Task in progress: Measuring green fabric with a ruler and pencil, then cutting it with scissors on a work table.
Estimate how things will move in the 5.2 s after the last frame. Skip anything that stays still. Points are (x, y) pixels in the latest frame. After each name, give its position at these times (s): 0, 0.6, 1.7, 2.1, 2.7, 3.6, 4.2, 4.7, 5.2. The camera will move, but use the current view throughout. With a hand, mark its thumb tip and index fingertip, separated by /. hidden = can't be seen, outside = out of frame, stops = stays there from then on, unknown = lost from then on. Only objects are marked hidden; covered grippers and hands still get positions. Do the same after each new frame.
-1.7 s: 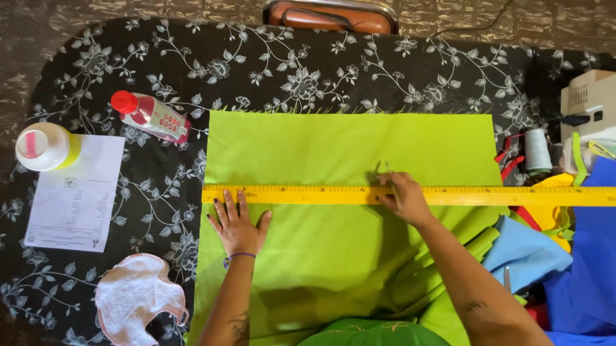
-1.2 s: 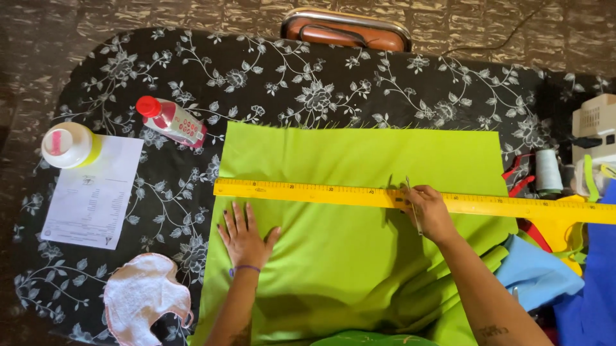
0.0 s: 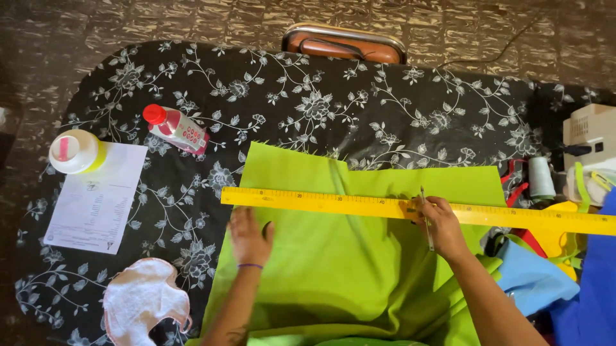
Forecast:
long yellow ruler: (424, 210) (406, 193) (403, 188) (416, 188) (409, 187) (413, 193) (422, 286) (511, 323) outside
slim silver pen: (426, 219) (412, 201) (405, 192) (390, 174) (381, 175) (404, 198) outside outside outside
large lime green fabric: (351, 252) (344, 255) (344, 248) (344, 248) (344, 248) (344, 248) (337, 253) (337, 230) (332, 254)
left hand: (273, 223)/(250, 207) (252, 252)/(216, 238) (288, 214)/(261, 187) (288, 211)/(261, 186) (289, 210)/(261, 186) (304, 224)/(282, 198) (322, 214)/(308, 179) (305, 163)/(286, 133) outside
right hand: (417, 218)/(418, 211) (408, 201)/(401, 185) (393, 200)/(393, 179) (370, 177)/(367, 171) (360, 180)/(356, 175) (396, 198)/(394, 188) (451, 341)/(470, 321) outside outside

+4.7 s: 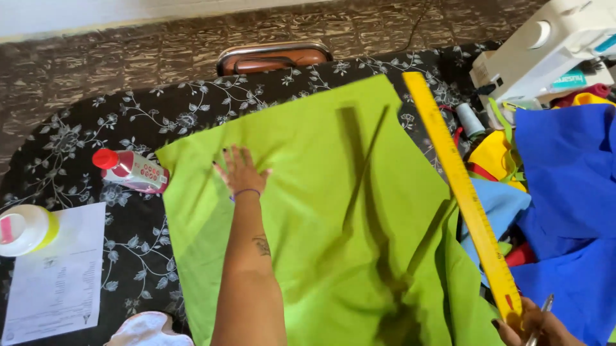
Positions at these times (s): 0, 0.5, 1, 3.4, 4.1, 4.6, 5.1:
long yellow ruler: (487, 245) (498, 266) (494, 312) (329, 255) (332, 261) stops
slim silver pen: (540, 320) outside outside hidden outside outside outside
large lime green fabric: (318, 221) (319, 243) (327, 251) (357, 244) stops
left hand: (269, 169)/(242, 147) outside/(449, 292) outside/(484, 318) (315, 231)/(295, 199) stops
right hand: (525, 314)/(518, 301) (517, 342)/(535, 323) outside unknown

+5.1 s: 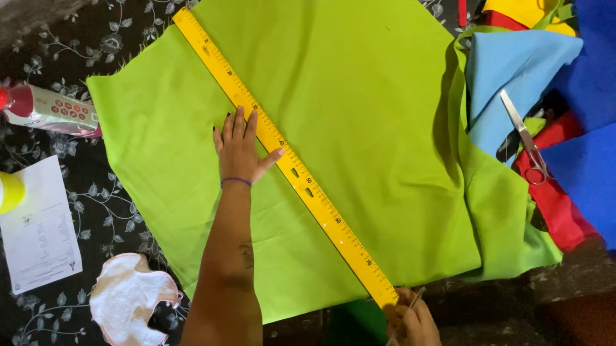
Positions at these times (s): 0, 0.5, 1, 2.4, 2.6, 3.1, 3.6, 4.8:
long yellow ruler: (305, 182) (298, 185) (294, 187) (294, 188) (294, 188) (295, 187) (297, 187) (304, 182)
slim silver pen: (410, 307) (399, 315) (392, 318) (388, 325) (389, 325) (385, 327) (382, 329) (395, 317)
left hand: (284, 151)/(254, 113) (279, 146)/(249, 112) (274, 143)/(246, 120) (275, 142)/(248, 115) (271, 139)/(244, 116) (273, 140)/(249, 112) (276, 141)/(252, 110) (282, 144)/(253, 108)
right hand: (388, 313)/(394, 311) (379, 317)/(382, 305) (367, 331)/(370, 318) (381, 317)/(379, 304) (381, 318)/(379, 304) (369, 328)/(374, 314) (363, 332)/(374, 318) (380, 315)/(386, 307)

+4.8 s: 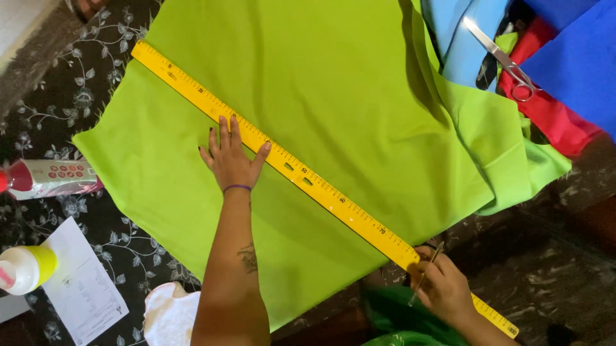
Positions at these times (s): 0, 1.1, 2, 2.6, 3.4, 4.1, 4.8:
long yellow ruler: (301, 173) (303, 174) (302, 174) (309, 174) (311, 173) (304, 170) (286, 170)
slim silver pen: (426, 273) (429, 273) (441, 286) (403, 231) (375, 202) (310, 132) (239, 62)
left hand: (269, 144)/(232, 118) (270, 145)/(233, 118) (271, 146)/(229, 122) (269, 146)/(229, 125) (258, 144)/(227, 125) (249, 146)/(223, 122) (242, 152)/(223, 130)
right hand: (412, 275)/(416, 266) (415, 279)/(417, 266) (415, 271)/(414, 244) (373, 227)/(371, 219) (338, 205)/(337, 198) (264, 145)/(267, 136) (190, 79)/(193, 74)

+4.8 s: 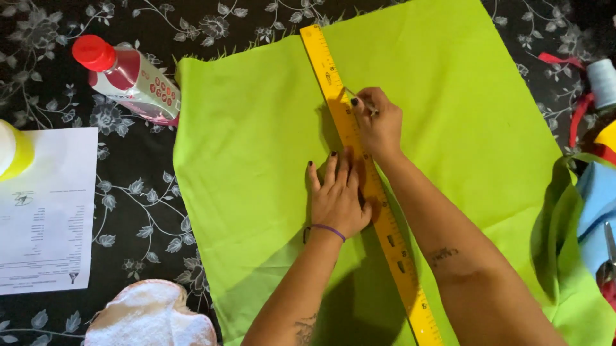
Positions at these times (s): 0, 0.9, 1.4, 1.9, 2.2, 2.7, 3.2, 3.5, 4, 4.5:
long yellow ruler: (397, 246) (398, 247) (402, 224) outside outside stops
slim silver pen: (363, 102) (459, 248) outside outside outside (613, 267) stops
large lime green fabric: (380, 192) (380, 192) (380, 192) (380, 192) (380, 192) (380, 192) (380, 192) (372, 204) (371, 199) (375, 207)
metal scissors: (610, 259) (610, 259) (610, 259) (610, 259) (610, 259) (600, 255) outside outside outside outside
left hand: (367, 202)/(356, 166) (371, 199)/(356, 158) (384, 273)/(370, 238) outside outside outside outside outside outside outside
right hand: (357, 101)/(360, 98) (399, 297)/(428, 275) outside outside outside (604, 287)/(604, 271) (615, 285)/(610, 285) outside outside outside

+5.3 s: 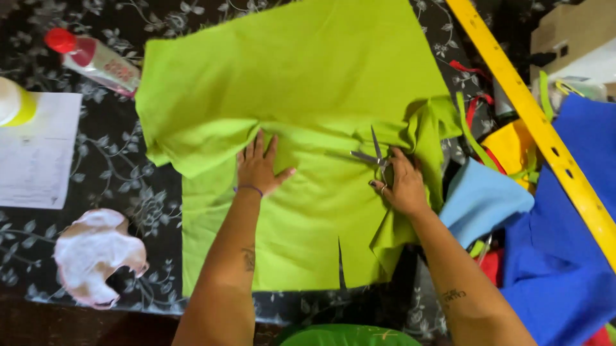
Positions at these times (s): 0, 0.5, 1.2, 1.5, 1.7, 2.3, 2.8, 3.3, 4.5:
large lime green fabric: (303, 144) (306, 130) (303, 134) (302, 136) (302, 138) (302, 138) (301, 139) (295, 146) (292, 153)
metal scissors: (380, 162) (396, 195) (342, 259) (341, 245) (341, 243) (340, 247) (340, 249) (339, 251) (337, 257)
left hand: (294, 171)/(275, 138) (332, 265)/(332, 224) (320, 268)/(325, 265) (323, 272)/(326, 274) (323, 274)/(325, 275) (323, 273)/(324, 276) (320, 276)/(322, 280) (318, 304)/(321, 308) (318, 311)/(322, 316)
right hand: (373, 184)/(389, 165) (380, 218)/(383, 212) (338, 283)/(337, 280) (333, 259)/(334, 261) (333, 259)/(334, 262) (329, 261)/(332, 266) (332, 264)/(335, 269) (334, 267)/(341, 277) (330, 273)/(340, 284)

